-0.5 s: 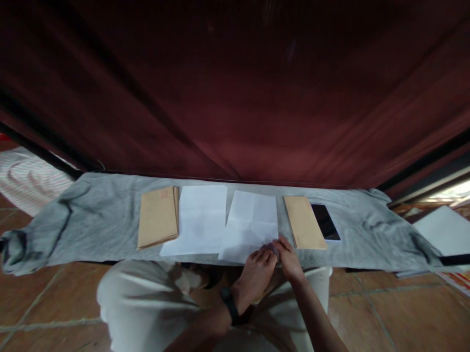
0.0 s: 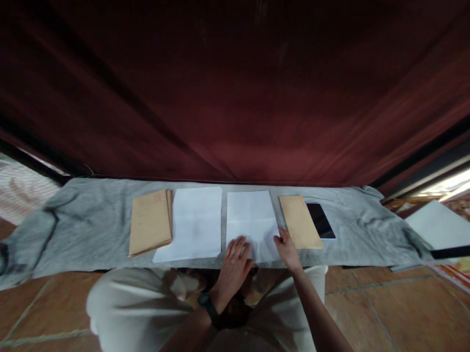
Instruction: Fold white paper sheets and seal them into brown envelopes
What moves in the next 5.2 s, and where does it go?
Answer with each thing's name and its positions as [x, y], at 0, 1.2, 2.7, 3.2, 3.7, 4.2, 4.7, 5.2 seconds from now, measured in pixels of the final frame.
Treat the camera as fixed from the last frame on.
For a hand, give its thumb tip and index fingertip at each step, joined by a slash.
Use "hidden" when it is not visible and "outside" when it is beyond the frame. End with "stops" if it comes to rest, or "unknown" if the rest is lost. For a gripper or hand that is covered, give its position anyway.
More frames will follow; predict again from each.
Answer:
left hand: [251, 260]/[252, 247] [248, 248]/[248, 231] [247, 230]/[246, 216] [252, 260]/[248, 238] [251, 261]/[253, 242] [250, 261]/[252, 243] [246, 261]/[254, 247] [250, 259]/[254, 247]
right hand: [276, 237]/[273, 229] [252, 230]/[248, 219] [254, 235]/[254, 221] [262, 240]/[264, 226] [261, 262]/[258, 245] [264, 261]/[260, 246] [258, 266]/[252, 250] [258, 263]/[252, 247]

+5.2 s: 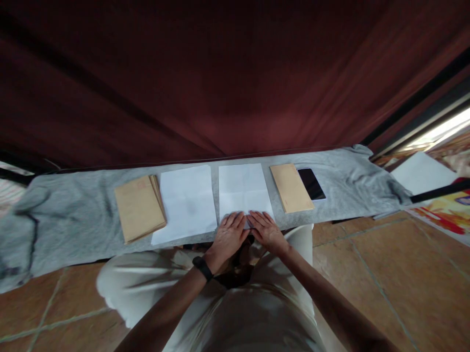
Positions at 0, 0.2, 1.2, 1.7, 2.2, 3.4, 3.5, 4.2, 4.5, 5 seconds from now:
left hand: [245, 228]/[248, 218] [251, 218]/[253, 207] [229, 225]/[237, 221] [224, 222]/[227, 221] [222, 225]/[227, 222] [219, 193]/[219, 199] [218, 192]/[218, 197] [217, 187]/[216, 191] [218, 187]/[216, 190] [220, 186]/[217, 187]
right hand: [253, 231]/[246, 218] [253, 230]/[246, 218] [269, 223]/[259, 218] [270, 224]/[266, 219] [269, 220]/[265, 218] [261, 189]/[263, 194] [261, 188]/[263, 193] [259, 183]/[264, 191] stops

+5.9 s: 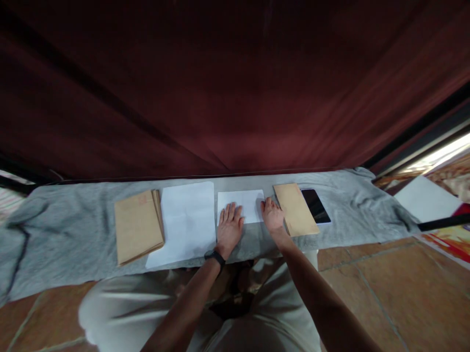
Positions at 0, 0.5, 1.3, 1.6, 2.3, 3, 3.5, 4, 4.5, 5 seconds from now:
white paper sheet: [241, 207] [243, 206] [242, 207] [242, 207] [242, 207] [242, 207] [242, 207] [247, 202] [239, 210] [246, 223]
left hand: [243, 219]/[242, 208] [240, 222]/[240, 208] [245, 207]/[241, 196] [236, 204]/[233, 194] [239, 202]/[238, 193] [237, 218]/[238, 205] [239, 218]/[233, 205] [239, 214]/[235, 204] [242, 208]/[241, 205] [236, 218]/[244, 217]
right hand: [264, 204]/[267, 205] [237, 211]/[237, 201] [253, 212]/[256, 200] [253, 212]/[255, 200] [253, 211]/[255, 200] [241, 215]/[241, 204] [260, 212]/[266, 201] [266, 198]/[261, 200] [252, 228]/[249, 211] [274, 227]/[266, 229]

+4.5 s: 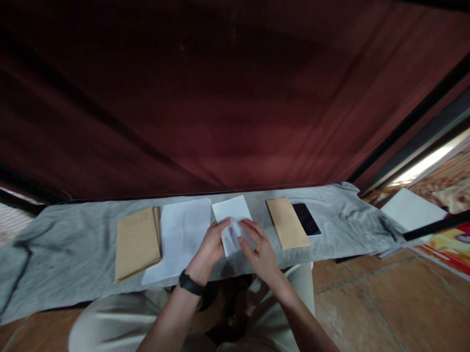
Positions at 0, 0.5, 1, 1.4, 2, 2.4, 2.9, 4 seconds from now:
white paper sheet: [232, 221] [239, 235] [245, 234] stops
left hand: [234, 220]/[234, 217] [230, 229]/[238, 229] [229, 229]/[227, 221] [247, 242]/[246, 227] [239, 239]/[233, 224] [241, 237]/[236, 224] [235, 240]/[234, 226] [242, 230]/[237, 219]
right hand: [243, 237]/[241, 222] [265, 238]/[258, 240] [265, 238]/[264, 240] [265, 234]/[264, 233] [265, 234]/[263, 231] [265, 234]/[264, 228] [238, 235]/[238, 224] [250, 232]/[254, 219]

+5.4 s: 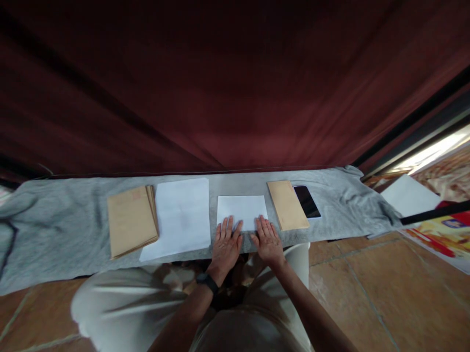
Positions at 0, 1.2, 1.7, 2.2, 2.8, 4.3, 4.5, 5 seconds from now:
left hand: [239, 238]/[242, 223] [238, 212]/[233, 201] [232, 217]/[227, 205] [232, 217]/[227, 205] [233, 217]/[226, 205] [255, 226]/[258, 217] [255, 220]/[258, 210] [238, 227]/[240, 214]
right hand: [253, 236]/[257, 220] [247, 219]/[246, 207] [238, 215]/[238, 204] [254, 220]/[261, 208] [263, 218]/[264, 217] [257, 239]/[246, 233] [255, 240]/[246, 231] [257, 241]/[248, 229]

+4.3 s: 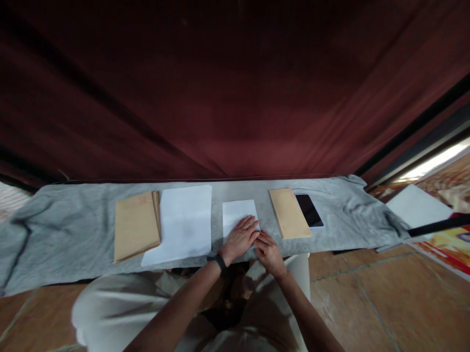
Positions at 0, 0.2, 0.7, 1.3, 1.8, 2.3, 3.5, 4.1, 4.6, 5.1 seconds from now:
white paper sheet: [240, 223] [240, 223] [241, 224] [239, 222] [240, 221] [241, 223] [240, 221] [240, 216] [240, 213] [240, 212]
left hand: [256, 233]/[260, 224] [256, 227]/[260, 218] [240, 234]/[241, 221] [236, 248]/[244, 236] [236, 247]/[244, 235] [237, 247]/[244, 235] [227, 245]/[238, 235] [227, 230]/[227, 234] [226, 219]/[223, 226] [226, 214]/[226, 218]
right hand: [258, 247]/[247, 240] [256, 248]/[247, 239] [259, 248]/[249, 237] [257, 245]/[247, 236] [245, 230]/[239, 221] [242, 215]/[237, 206] [259, 244]/[252, 236] [259, 230]/[257, 233] [258, 220]/[255, 221] [257, 216]/[255, 218]

